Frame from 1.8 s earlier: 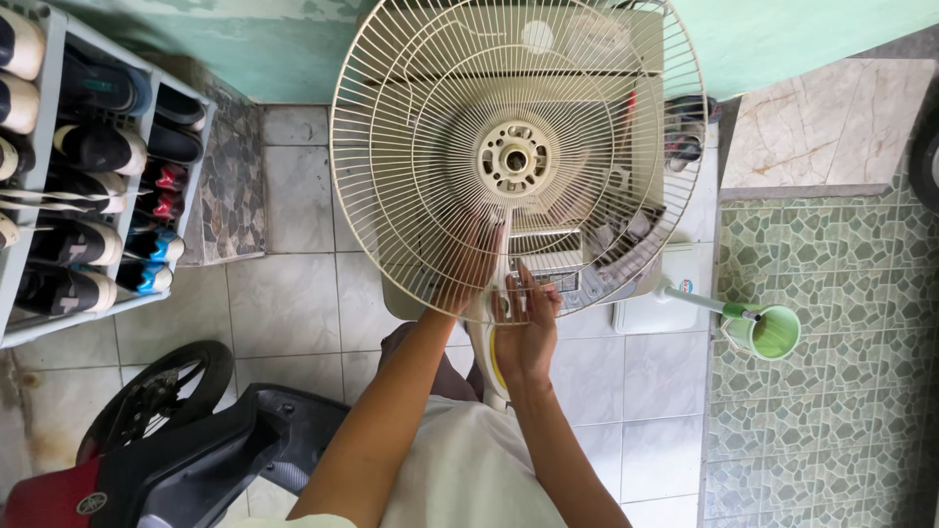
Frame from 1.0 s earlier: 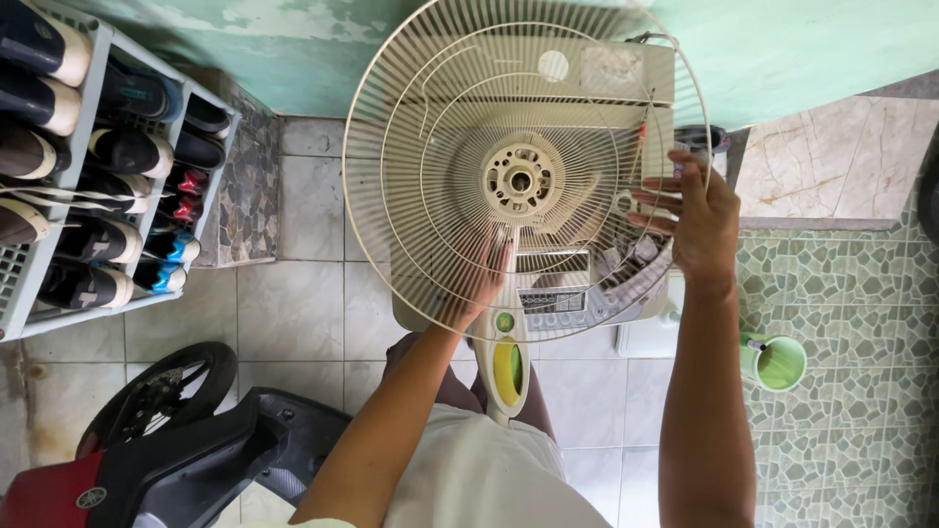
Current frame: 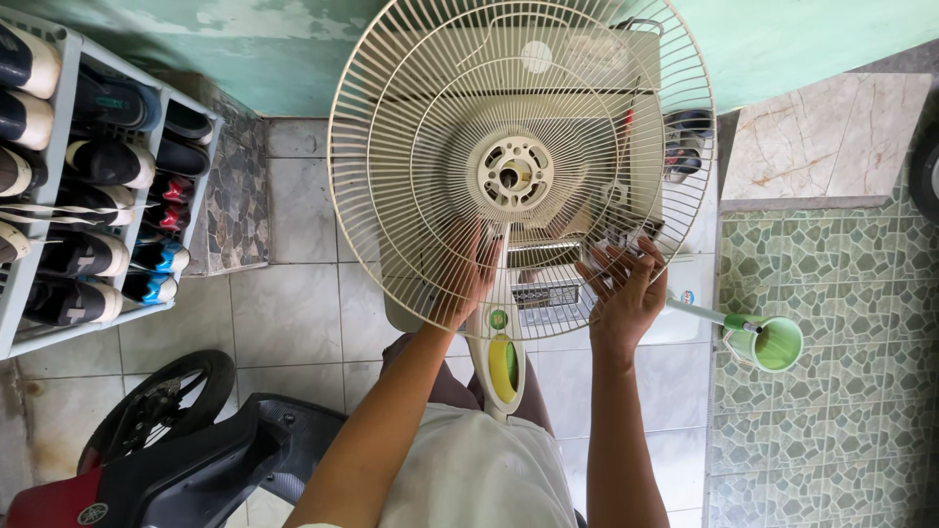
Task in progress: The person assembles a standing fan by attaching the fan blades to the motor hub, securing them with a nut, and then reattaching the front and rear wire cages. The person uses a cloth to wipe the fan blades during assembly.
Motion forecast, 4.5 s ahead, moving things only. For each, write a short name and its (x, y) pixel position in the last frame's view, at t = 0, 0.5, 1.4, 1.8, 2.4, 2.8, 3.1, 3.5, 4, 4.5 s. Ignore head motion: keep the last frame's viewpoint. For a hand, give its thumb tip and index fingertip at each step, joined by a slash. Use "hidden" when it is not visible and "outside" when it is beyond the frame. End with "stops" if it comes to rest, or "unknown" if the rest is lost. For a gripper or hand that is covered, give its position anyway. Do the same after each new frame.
left hand: (498, 245)/(478, 214) (499, 244)/(482, 218) (499, 268)/(480, 230) (497, 266)/(483, 238) (499, 268)/(494, 244) (487, 266)/(488, 243) (481, 267)/(479, 249) (347, 264)/(327, 248) (515, 193)/(514, 155) (516, 189)/(510, 164)
right hand: (650, 258)/(640, 238) (646, 260)/(636, 240) (642, 265)/(636, 247) (640, 261)/(637, 240) (631, 265)/(643, 251) (533, 213)/(554, 189) (501, 188)/(514, 160) (499, 188)/(510, 157) (521, 204)/(535, 167) (623, 254)/(625, 238)

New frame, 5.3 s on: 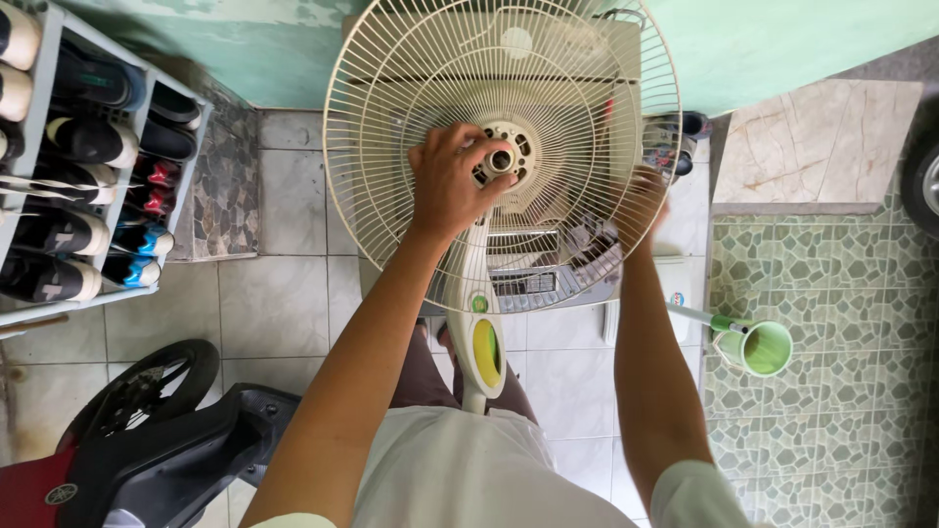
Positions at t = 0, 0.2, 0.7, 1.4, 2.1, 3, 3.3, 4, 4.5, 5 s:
cream plastic lock nut: (704, 192) (727, 195) (512, 179) (514, 187) (514, 186) (516, 187) (519, 188) (512, 186) (509, 177) (508, 175)
left hand: (511, 179)/(503, 148) (511, 173)/(506, 147) (512, 199)/(514, 169) (504, 205)/(503, 155) (511, 210)/(500, 143) (507, 213)/(500, 142) (508, 215)/(501, 143) (509, 213)/(496, 140) (508, 211)/(496, 131) (513, 209)/(492, 125)
right hand: (620, 177)/(641, 167) (701, 201)/(723, 185) (501, 207)/(513, 164) (501, 198)/(521, 153) (504, 198)/(515, 158) (500, 193)/(517, 161) (492, 188)/(532, 169) (510, 200)/(549, 175) (500, 193)/(528, 153) (502, 197)/(529, 149)

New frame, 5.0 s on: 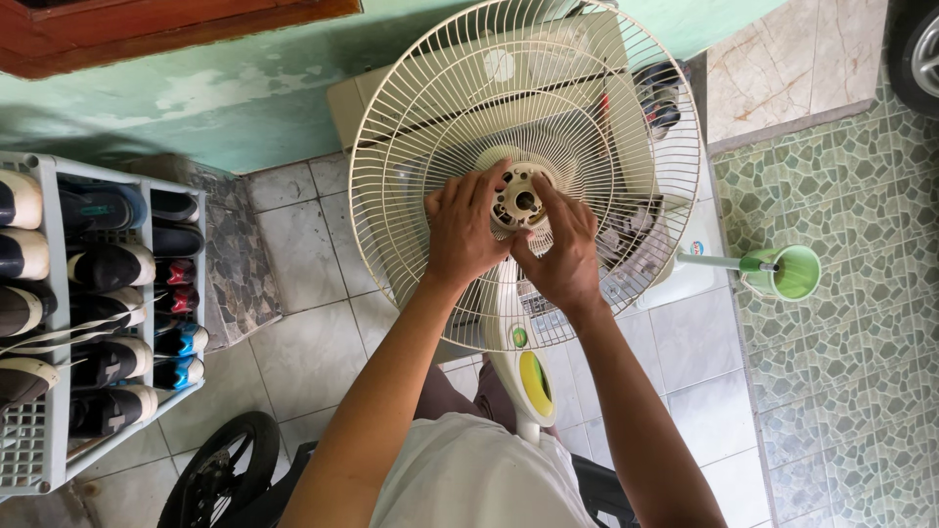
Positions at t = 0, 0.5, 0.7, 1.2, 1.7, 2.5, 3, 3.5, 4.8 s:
left hand: (539, 234)/(503, 161) (528, 230)/(504, 162) (520, 233)/(506, 161) (530, 236)/(503, 158) stops
right hand: (529, 228)/(548, 179) (515, 213)/(538, 185) (513, 199)/(545, 198) (514, 188)/(536, 221) (506, 214)/(532, 195) (505, 222)/(535, 177) (501, 213)/(546, 176) (513, 179)/(543, 201) (511, 193)/(545, 201)

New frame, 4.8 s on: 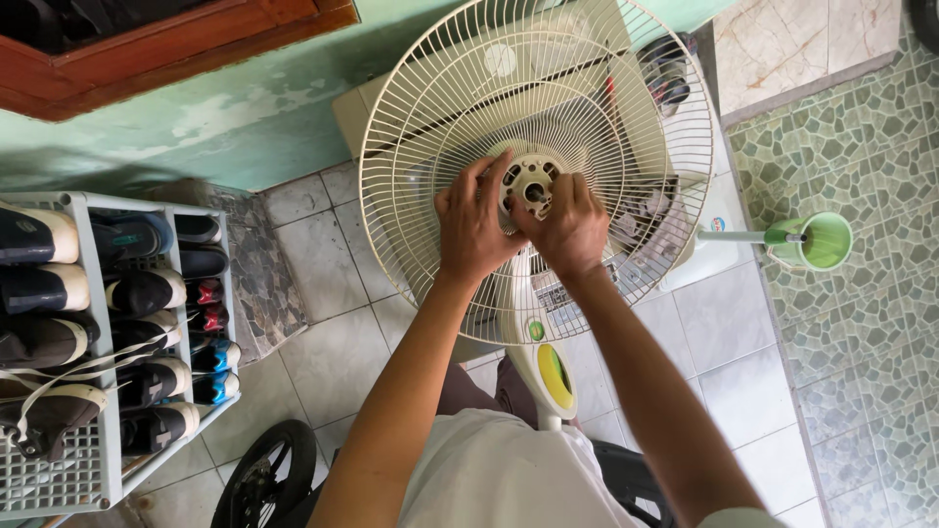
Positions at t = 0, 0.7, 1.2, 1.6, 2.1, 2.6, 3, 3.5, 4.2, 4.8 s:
cream wire rear fan cage: (537, 172) (534, 173) (536, 171) (540, 168) (542, 181) (539, 184) (536, 185) (540, 184) (540, 195) (536, 210)
cream plastic lock nut: (534, 192) (534, 194) (534, 192) (536, 190) (538, 198) (537, 200) (536, 203) (538, 204) (544, 220) (544, 220)
left hand: (536, 225)/(505, 152) (541, 225)/(505, 153) (542, 226)/(505, 154) (540, 231)/(509, 154) (538, 234)/(513, 161) (539, 236)/(509, 163) (537, 233)/(507, 163) (537, 224)/(511, 160) (544, 232)/(523, 185) (536, 244)/(517, 201)
right hand: (516, 190)/(551, 195) (520, 215)/(554, 182) (509, 201)/(553, 193) (509, 191)/(555, 204) (509, 201)/(553, 202) (510, 206)/(555, 200) (509, 203)/(553, 197) (511, 198)/(551, 204) (642, 279)/(698, 274) (595, 305)/(607, 285)

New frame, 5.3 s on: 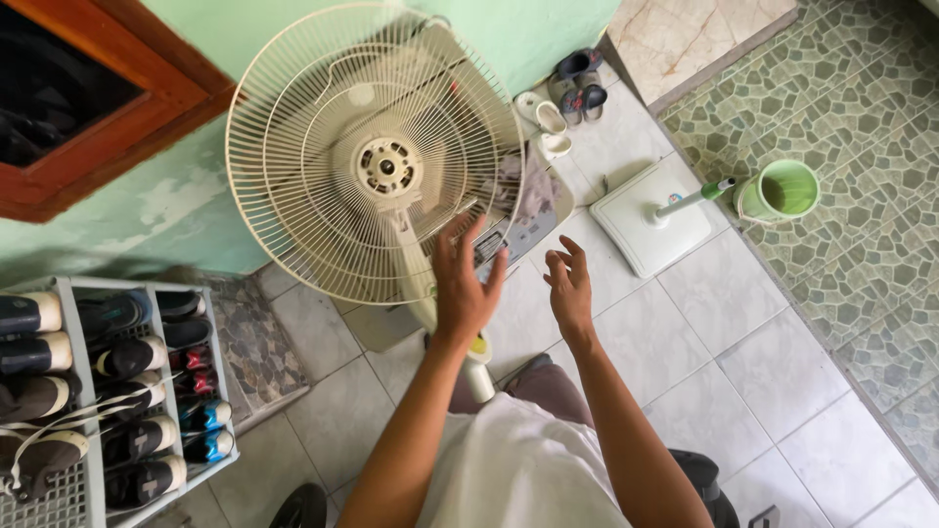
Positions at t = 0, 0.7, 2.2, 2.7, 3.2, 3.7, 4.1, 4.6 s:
left hand: (503, 250)/(481, 217) (714, 336)/(732, 334) outside outside outside outside outside outside
right hand: (555, 253)/(563, 238) (761, 364)/(773, 345) outside outside outside outside outside outside

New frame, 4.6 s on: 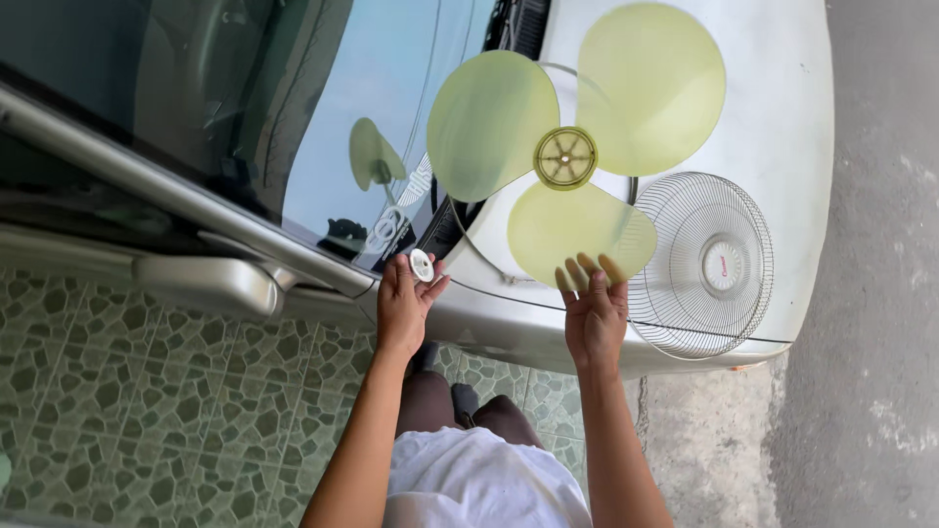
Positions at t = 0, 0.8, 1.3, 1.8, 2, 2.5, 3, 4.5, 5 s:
green three-blade fan propeller: (565, 157) outside outside outside hidden hidden hidden hidden hidden
left hand: (403, 254)/(422, 253) outside outside outside outside unknown
right hand: (601, 269)/(602, 250) outside outside outside outside unknown

